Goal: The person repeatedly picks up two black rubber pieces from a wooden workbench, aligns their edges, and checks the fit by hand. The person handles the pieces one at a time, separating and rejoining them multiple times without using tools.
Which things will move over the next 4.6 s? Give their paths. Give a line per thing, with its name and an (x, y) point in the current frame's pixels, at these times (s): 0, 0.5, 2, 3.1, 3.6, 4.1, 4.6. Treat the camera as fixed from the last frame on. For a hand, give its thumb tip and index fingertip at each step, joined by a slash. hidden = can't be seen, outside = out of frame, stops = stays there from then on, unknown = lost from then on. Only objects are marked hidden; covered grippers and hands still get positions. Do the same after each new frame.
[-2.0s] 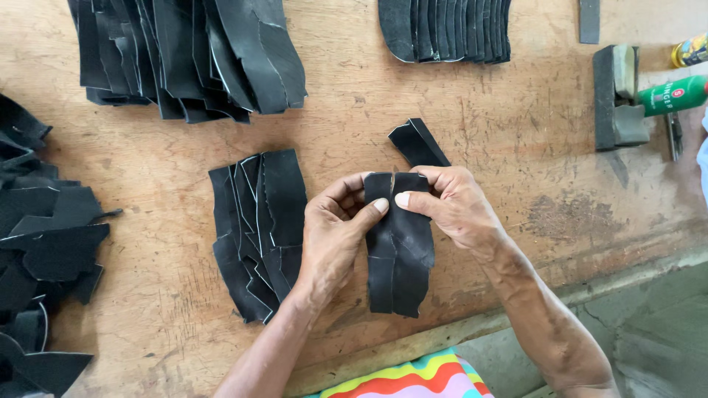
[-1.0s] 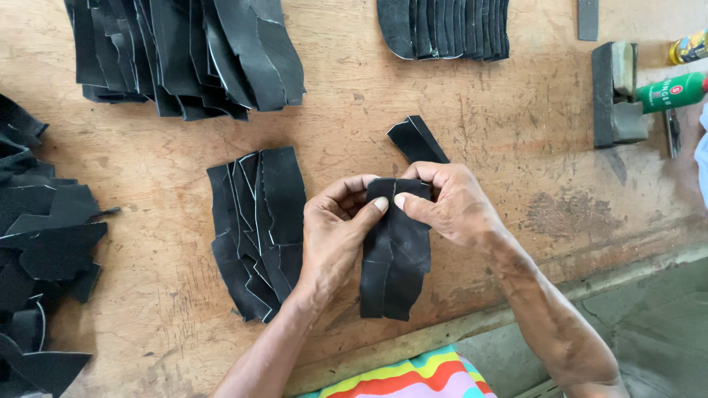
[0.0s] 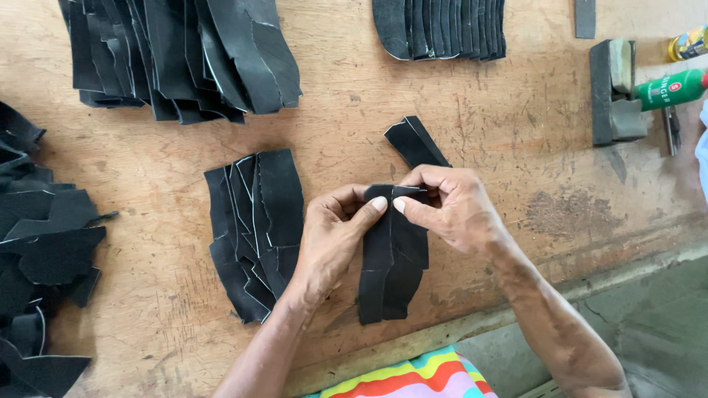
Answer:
joined black rubber panel: (393, 253) (397, 253) (396, 259) (386, 261) (394, 248) (386, 248) (360, 202)
left hand: (382, 202)/(388, 196) (381, 203)/(389, 198) (383, 209)/(386, 201) (378, 208)/(378, 199) (381, 197)/(385, 187) (364, 186)/(365, 192) (271, 136)/(298, 125)
right hand: (399, 205)/(399, 200) (401, 201)/(398, 190) (402, 204)/(398, 204) (392, 202)/(392, 195) (394, 202)/(395, 203) (379, 231)/(374, 215) (392, 235)/(387, 202)

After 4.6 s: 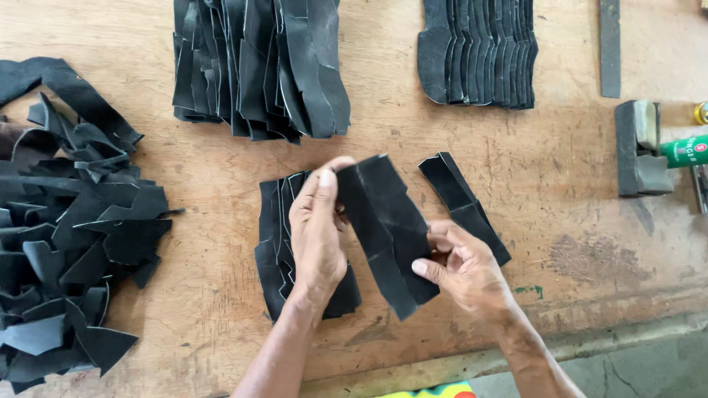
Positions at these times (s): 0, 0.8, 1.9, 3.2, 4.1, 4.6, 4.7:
joined black rubber panel: (387, 234) (323, 54) (338, 84) stops
wide curved black rubber piece: (344, 290) (344, 290) (387, 305) (396, 211) (406, 222) (465, 258) (465, 257)
narrow black rubber strip: (466, 207) (466, 207) (466, 207) (475, 217) (515, 227) (541, 263) (586, 319)
left hand: (327, 173)/(349, 166) (268, 167)/(305, 160) (280, 140)/(310, 138) (398, 208)/(407, 186) (422, 240)/(427, 202) (481, 259)/(490, 235) (476, 261)/(486, 238)
right hand: (416, 266)/(413, 236) (318, 81)/(347, 52) (425, 306)/(415, 307) (482, 224)/(477, 210) (530, 244)/(518, 246) (540, 277)/(526, 266) (580, 293)/(568, 288)

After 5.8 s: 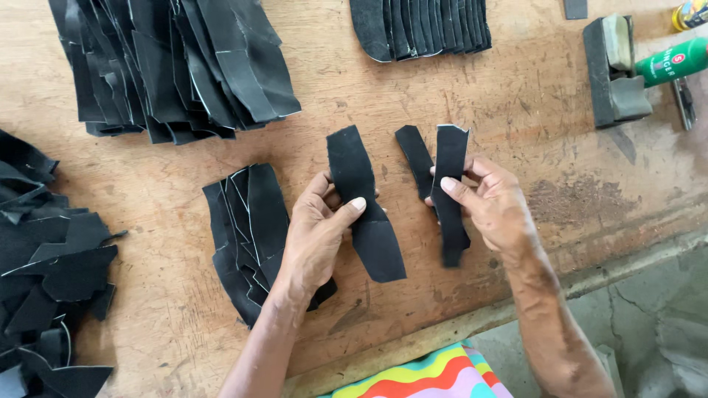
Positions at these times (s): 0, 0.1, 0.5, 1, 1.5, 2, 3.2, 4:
wide curved black rubber piece: (363, 205) (362, 206) (362, 212) (370, 217) (372, 221) (372, 221) (368, 225) (368, 225)
narrow black rubber strip: (449, 193) (452, 194) (441, 207) (448, 201) (410, 212) (408, 211) (397, 215) (396, 215)
left hand: (365, 201)/(362, 166) (364, 204)/(361, 172) (364, 210)/(360, 180) (370, 216)/(366, 187) (378, 223)/(370, 193) (376, 223)/(369, 196) (373, 228)/(366, 201) (374, 222)/(368, 202)
right hand: (444, 180)/(441, 168) (443, 180)/(445, 163) (427, 204)/(437, 183) (446, 213)/(447, 186) (408, 221)/(407, 195) (405, 220)/(407, 189) (396, 223)/(400, 192) (391, 222)/(391, 193)

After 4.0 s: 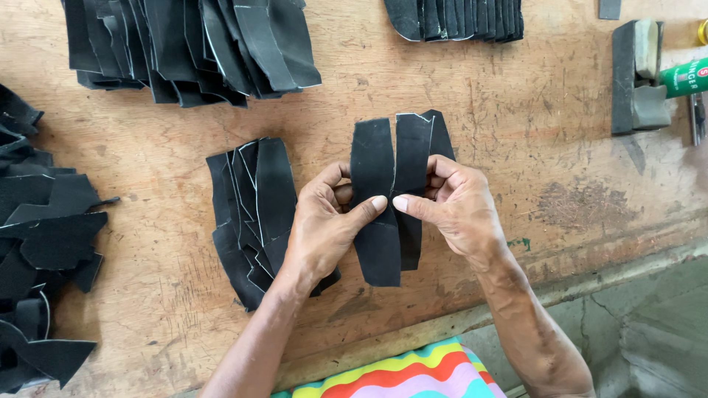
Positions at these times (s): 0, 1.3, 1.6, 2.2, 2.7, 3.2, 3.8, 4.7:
wide curved black rubber piece: (375, 202) (381, 203) (379, 199) (381, 199) (379, 202) (378, 205) (393, 210) (392, 213)
narrow black rubber strip: (410, 192) (420, 198) (420, 192) (417, 194) (417, 196) (415, 201) (430, 199) (428, 200)
left hand: (383, 199)/(377, 176) (394, 192)/(387, 169) (391, 188)/(383, 166) (392, 188)/(385, 167) (388, 190)/(381, 169) (394, 195)/(386, 170) (407, 198)/(397, 171) (403, 191)/(399, 172)
right hand: (400, 201)/(402, 170) (411, 194)/(402, 175) (412, 188)/(402, 170) (407, 191)/(403, 181) (408, 194)/(398, 175) (411, 203)/(401, 190) (421, 193)/(411, 172) (420, 196)/(411, 174)

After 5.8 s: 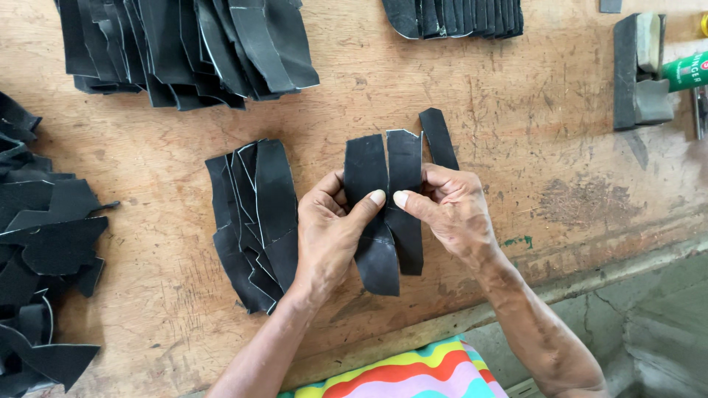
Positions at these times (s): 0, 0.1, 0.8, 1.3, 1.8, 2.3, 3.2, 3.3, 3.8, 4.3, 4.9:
wide curved black rubber piece: (371, 214) (370, 215) (378, 217) (377, 216) (380, 221) (379, 217) (392, 224) (394, 227) (398, 235) (405, 247) (400, 231)
narrow black rubber strip: (405, 203) (405, 204) (414, 207) (413, 206) (415, 210) (414, 206) (426, 213) (427, 215) (431, 218) (443, 234) (433, 227)
left hand: (381, 194)/(377, 174) (382, 195)/(378, 175) (388, 194)/(384, 172) (388, 189)/(381, 170) (388, 191)/(381, 169) (391, 188)/(384, 168) (401, 190)/(400, 166) (403, 191)/(403, 167) (410, 195)/(410, 165) (418, 197)/(422, 168) (414, 190)/(413, 164)
right hand: (398, 199)/(390, 178) (399, 200)/(391, 177) (410, 194)/(399, 170) (411, 194)/(399, 172) (410, 191)/(398, 165) (409, 191)/(398, 166) (418, 195)/(408, 173) (419, 196)/(407, 176) (427, 194)/(413, 184) (439, 194)/(428, 194) (434, 194)/(422, 182)

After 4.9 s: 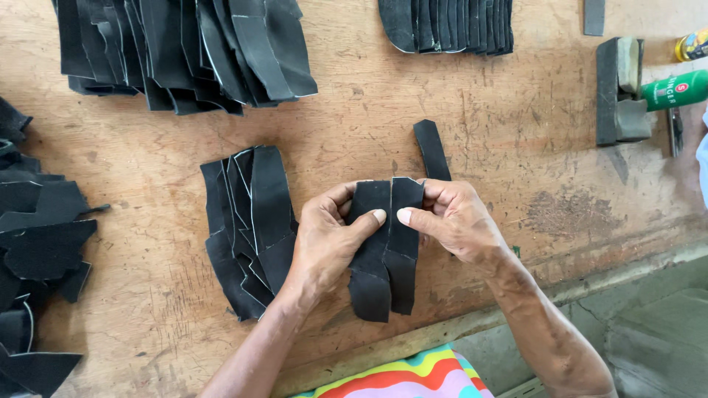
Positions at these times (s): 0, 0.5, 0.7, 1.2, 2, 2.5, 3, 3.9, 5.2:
left hand: (383, 213)/(384, 187) (384, 217)/(385, 188) (386, 217)/(389, 192) (382, 203)/(389, 200) (384, 206)/(384, 187) (383, 204)/(383, 181) (384, 205)/(383, 182) (385, 205)/(384, 181) (387, 204)/(390, 188)
right hand: (403, 215)/(393, 202) (402, 215)/(391, 204) (405, 216)/(395, 203) (406, 215)/(398, 207) (402, 205)/(399, 203) (404, 209)/(399, 206) (404, 210)/(399, 209) (402, 209)/(400, 209) (404, 206)/(405, 213)

